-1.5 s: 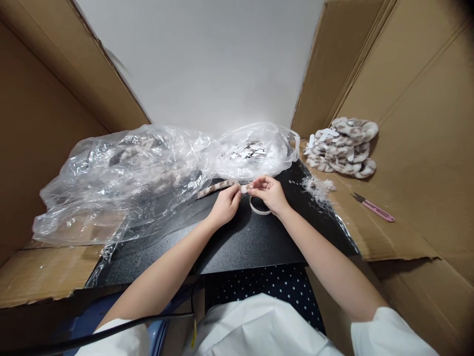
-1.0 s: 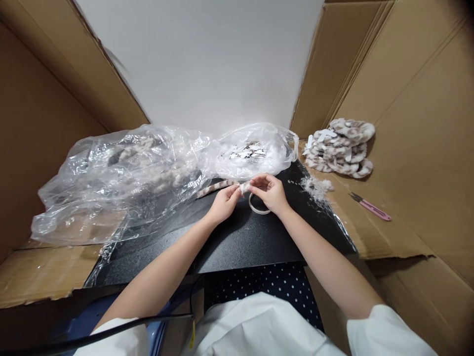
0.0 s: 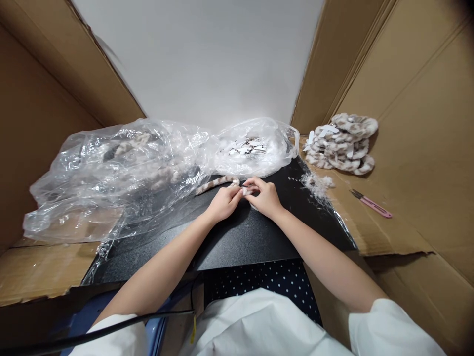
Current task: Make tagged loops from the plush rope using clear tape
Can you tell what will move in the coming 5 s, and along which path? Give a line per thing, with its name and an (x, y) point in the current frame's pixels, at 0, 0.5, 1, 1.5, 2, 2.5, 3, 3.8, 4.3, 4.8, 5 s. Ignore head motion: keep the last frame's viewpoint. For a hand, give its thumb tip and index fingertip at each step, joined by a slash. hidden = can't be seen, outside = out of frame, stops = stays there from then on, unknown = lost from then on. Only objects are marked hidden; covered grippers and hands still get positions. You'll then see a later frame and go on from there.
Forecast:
left hand: (243, 191)/(240, 202) (242, 185)/(242, 195) (243, 183)/(243, 195) (245, 184)/(243, 197) (241, 183)/(242, 193) stops
right hand: (245, 193)/(243, 188) (242, 191)/(245, 179) (241, 189)/(246, 182) (243, 190)/(243, 179) (244, 186)/(250, 176) (240, 188)/(247, 178) (246, 184)/(247, 188) (247, 186)/(248, 189) (242, 187)/(243, 187) (240, 190)/(244, 191) (243, 188)/(247, 190)

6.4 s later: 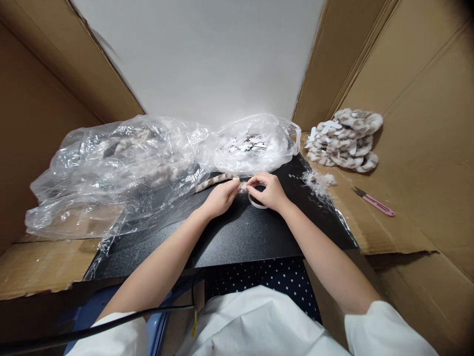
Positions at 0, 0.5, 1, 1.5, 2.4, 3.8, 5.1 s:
left hand: (239, 188)/(235, 196) (238, 188)/(235, 195) (242, 191)/(239, 198) (241, 189)/(235, 199) (224, 176)/(227, 175) (243, 189)/(238, 196) (237, 185)/(231, 193)
right hand: (248, 187)/(248, 190) (247, 190)/(248, 192) (243, 193)/(246, 193) (240, 194)/(252, 202) (263, 170)/(273, 182) (249, 188)/(248, 187) (248, 184)/(250, 192)

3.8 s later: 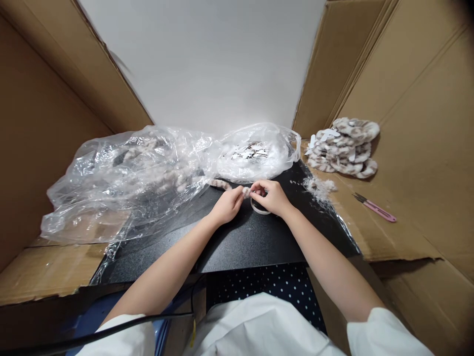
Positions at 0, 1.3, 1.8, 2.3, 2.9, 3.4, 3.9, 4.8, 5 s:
brown and white plush rope: (245, 192) (244, 191) (246, 193) (255, 179) (276, 176) (250, 175) (247, 186) (258, 176) (254, 174)
left hand: (245, 194)/(241, 202) (240, 191)/(234, 198) (243, 194)/(237, 202) (238, 190)/(234, 199) (233, 189)/(226, 197) (180, 160)/(188, 159) (256, 197)/(251, 171) (267, 178)/(262, 177) (266, 175)/(260, 174)
right hand: (251, 194)/(251, 193) (250, 190)/(252, 198) (245, 198)/(245, 189) (289, 160)/(292, 164) (341, 153)/(345, 158) (315, 167)/(312, 165) (255, 179)/(252, 178) (299, 173)/(299, 173) (301, 180)/(297, 173)

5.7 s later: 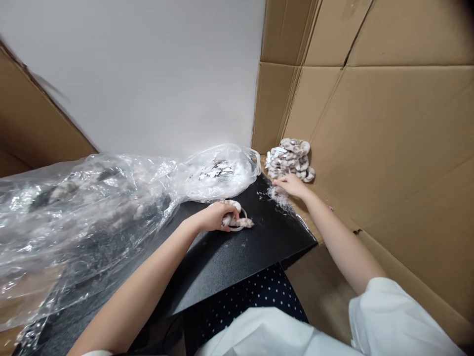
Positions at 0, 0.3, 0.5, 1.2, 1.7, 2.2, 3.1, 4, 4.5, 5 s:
brown and white plush rope: (235, 222) (234, 223) (214, 197) (92, 147) (95, 146) (85, 146) (94, 147) (104, 148) (107, 149) (110, 149)
clear tape roll: (236, 218) (237, 212) (221, 201) (122, 134) (122, 137) (116, 138) (121, 141) (127, 141) (130, 142) (132, 144)
left hand: (228, 230)/(237, 222) (226, 222)/(236, 223) (220, 201)/(218, 195) (122, 153)/(91, 146) (120, 148)/(90, 143) (113, 154)/(83, 144) (120, 153)/(90, 145) (125, 153)/(99, 146) unknown
right hand: (274, 182)/(273, 187) (277, 185)/(275, 184) (266, 189)/(264, 191) (179, 252)/(180, 227) (223, 224)/(223, 203) (183, 244)/(185, 221) (144, 313)/(150, 267) (254, 210)/(252, 195) (195, 293)/(190, 255) (258, 218)/(252, 200)

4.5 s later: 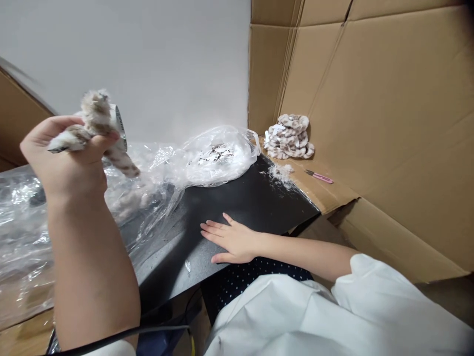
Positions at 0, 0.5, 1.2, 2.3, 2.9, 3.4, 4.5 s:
brown and white plush rope: (98, 130) (101, 131) (126, 137) (185, 158) (188, 159) (183, 155) (201, 199)
clear tape roll: (118, 124) (123, 126) (145, 132) (194, 144) (196, 147) (191, 143) hidden
right hand: (211, 265)/(200, 234) (261, 196)/(254, 180) (256, 224)/(244, 203) (292, 158)/(284, 158) (290, 197)/(295, 202) (294, 184)/(297, 191) (263, 195)/(264, 200)

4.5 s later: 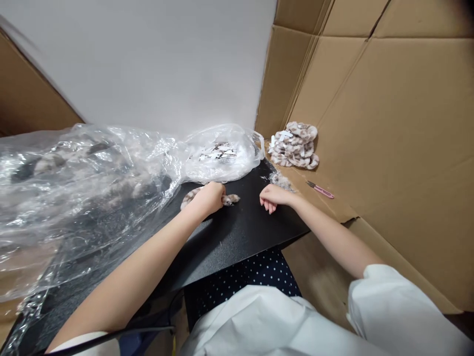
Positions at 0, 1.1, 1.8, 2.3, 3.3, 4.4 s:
brown and white plush rope: (197, 197) (185, 216) (190, 223) (225, 227) (219, 210) (188, 221)
left hand: (226, 202)/(223, 202) (201, 165)/(195, 177) (211, 157)/(210, 169) (241, 181)/(238, 187) (89, 246)/(86, 267) (215, 178)/(215, 192)
right hand: (262, 201)/(262, 207) (238, 182)/(246, 173) (232, 203)/(230, 202) (239, 177)/(237, 176) (281, 167)/(283, 168) (220, 161)/(218, 160)

